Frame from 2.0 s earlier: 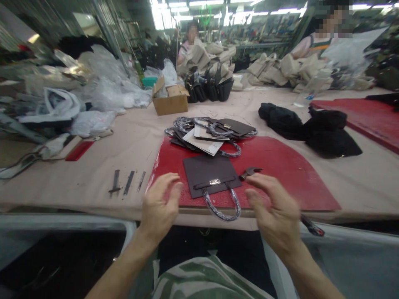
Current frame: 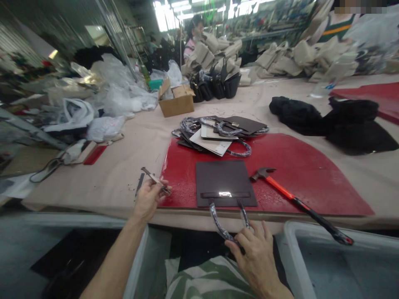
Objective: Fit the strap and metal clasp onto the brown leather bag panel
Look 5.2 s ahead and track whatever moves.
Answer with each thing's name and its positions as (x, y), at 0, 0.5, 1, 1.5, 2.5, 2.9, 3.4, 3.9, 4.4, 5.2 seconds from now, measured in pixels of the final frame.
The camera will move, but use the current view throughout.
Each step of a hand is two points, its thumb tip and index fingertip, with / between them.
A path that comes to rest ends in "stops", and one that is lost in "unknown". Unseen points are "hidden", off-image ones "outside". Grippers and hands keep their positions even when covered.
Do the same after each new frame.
two-pronged metal punch: (153, 179) (187, 188) (187, 194) (185, 194) (189, 196) (190, 198) (188, 197) (189, 199) (200, 198) (206, 203)
claw hammer with orange and black handle: (293, 199) (293, 199) (293, 199) (293, 199) (293, 199) (293, 199) (293, 199) (302, 204) (309, 193) (306, 192)
left hand: (164, 182)/(161, 181) (197, 191)/(197, 189) (194, 196)/(196, 194) (193, 194)/(195, 193) (196, 197)/(198, 193) (198, 199)/(199, 194) (196, 198)/(198, 195) (197, 201)/(199, 197) (206, 199)/(208, 197) (214, 205)/(215, 202)
right hand: (230, 238)/(235, 244) (231, 241)/(235, 236) (212, 200)/(212, 190) (210, 206)/(210, 193) (208, 205)/(212, 192) (207, 204)/(212, 190) (207, 207)/(212, 197) (264, 189)/(268, 181) (263, 181)/(267, 170) (234, 216)/(231, 198)

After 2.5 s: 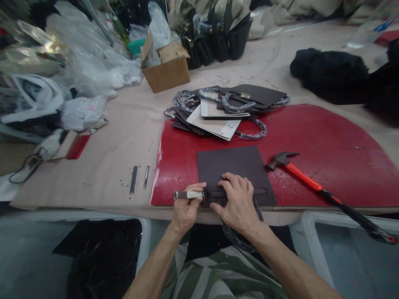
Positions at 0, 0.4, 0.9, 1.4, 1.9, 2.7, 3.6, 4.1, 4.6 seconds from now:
two-pronged metal punch: (191, 195) (193, 198) (191, 198) (195, 202) (214, 205) (222, 215) (212, 194) (213, 197) (212, 199)
claw hammer with orange and black handle: (322, 191) (322, 191) (322, 191) (331, 196) (337, 182) stops
left hand: (200, 197)/(202, 192) (203, 198)/(204, 193) (200, 197)/(203, 194) (202, 201)/(203, 195) (213, 199)/(215, 196) (222, 206)/(224, 203) (216, 195)/(218, 192) (216, 198)/(217, 195) (216, 198)/(218, 195)
right hand: (214, 202)/(219, 188) (214, 201)/(219, 185) (213, 206)/(220, 194) (287, 183)/(292, 171) (286, 174)/(293, 158) (247, 214)/(242, 194) (227, 207)/(228, 179) (228, 209)/(229, 183) (239, 208)/(242, 189)

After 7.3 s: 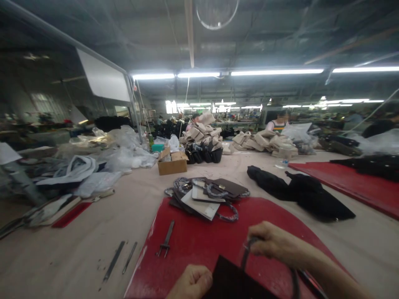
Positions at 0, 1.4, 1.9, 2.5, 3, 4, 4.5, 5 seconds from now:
dark brown leather bag panel with wrapped handle: (240, 282) outside outside outside outside outside stops
two-pronged metal punch: (166, 240) (166, 240) (166, 240) (166, 240) (166, 240) (182, 254) (183, 277) (189, 283)
left hand: (214, 275)/(210, 297) outside outside outside (171, 282)/(172, 294) (189, 261)/(187, 257) (193, 279)/(194, 277) (198, 285)/(199, 280)
right hand: (254, 250)/(256, 253) (216, 297)/(217, 268) (208, 298)/(212, 267) (206, 297)/(212, 269) (210, 297)/(213, 267) outside/(212, 270) stops

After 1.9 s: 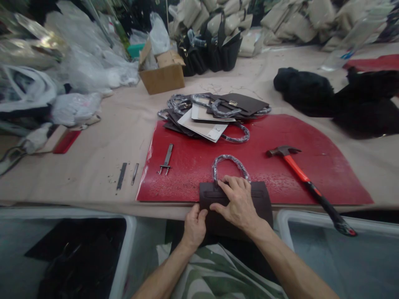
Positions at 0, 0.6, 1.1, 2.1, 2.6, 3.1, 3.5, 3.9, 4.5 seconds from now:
dark brown leather bag panel with wrapped handle: (232, 214) (231, 218) (236, 215) (234, 219) stops
two-pronged metal punch: (167, 159) (167, 159) (167, 159) (183, 178) (186, 195) (192, 199) (195, 205) (192, 203) (197, 198)
left hand: (204, 210)/(207, 210) (203, 211)/(205, 213) (176, 195)/(179, 201) (192, 183)/(190, 178) (196, 195)/(198, 193) (201, 199)/(203, 196) (202, 201)/(206, 198) (201, 200)/(204, 196) (204, 197)/(208, 194)

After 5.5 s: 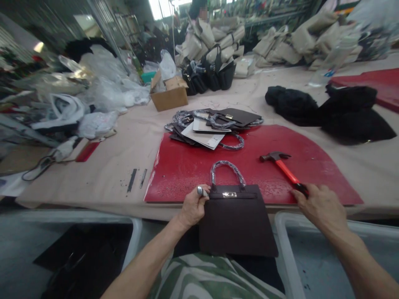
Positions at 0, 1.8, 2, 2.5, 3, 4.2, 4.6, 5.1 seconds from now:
dark brown leather bag panel with wrapped handle: (236, 220) (236, 220) (236, 220) (236, 220) (230, 225) (202, 217) stops
two-pronged metal punch: (201, 192) (209, 188) (209, 187) (204, 192) (195, 189) (195, 184) (195, 186) (199, 188)
claw hammer with orange and black handle: (294, 180) hidden (269, 202) (278, 183) stops
left hand: (205, 195)/(209, 193) (207, 196)/(211, 194) (207, 196)/(212, 192) (206, 195)/(210, 192) (200, 192)/(202, 191) (200, 188)/(204, 186) (200, 189)/(204, 188) (206, 191)/(210, 187)

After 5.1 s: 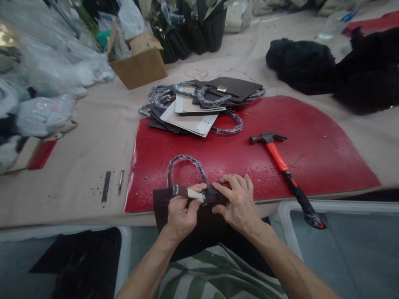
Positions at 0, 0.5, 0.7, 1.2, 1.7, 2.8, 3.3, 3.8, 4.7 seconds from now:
dark brown leather bag panel with wrapped handle: (199, 223) (197, 226) (197, 225) (200, 228) (201, 229) (202, 229) (205, 230) (204, 233) (199, 236)
two-pronged metal punch: (190, 194) (189, 184) (190, 183) (194, 198) (199, 203) (198, 219) (202, 207) (205, 201) (210, 191)
claw hammer with orange and black handle: (286, 171) (286, 171) (286, 171) (286, 171) (286, 171) (286, 171) (286, 171) (286, 171) (283, 180)
left hand: (199, 196)/(203, 191) (197, 190)/(201, 184) (198, 190)/(202, 184) (202, 200)/(205, 195) (208, 204)/(210, 201) (208, 208)/(210, 205) (209, 203)/(215, 200) (211, 202)/(216, 198) (212, 197)/(217, 194)
right hand: (214, 205)/(213, 185) (214, 207)/(213, 185) (213, 206)/(213, 185) (213, 205)/(212, 185) (213, 205)/(212, 186) (216, 203)/(213, 184) (214, 205)/(213, 184) (215, 205)/(213, 185) (278, 182)/(280, 179)

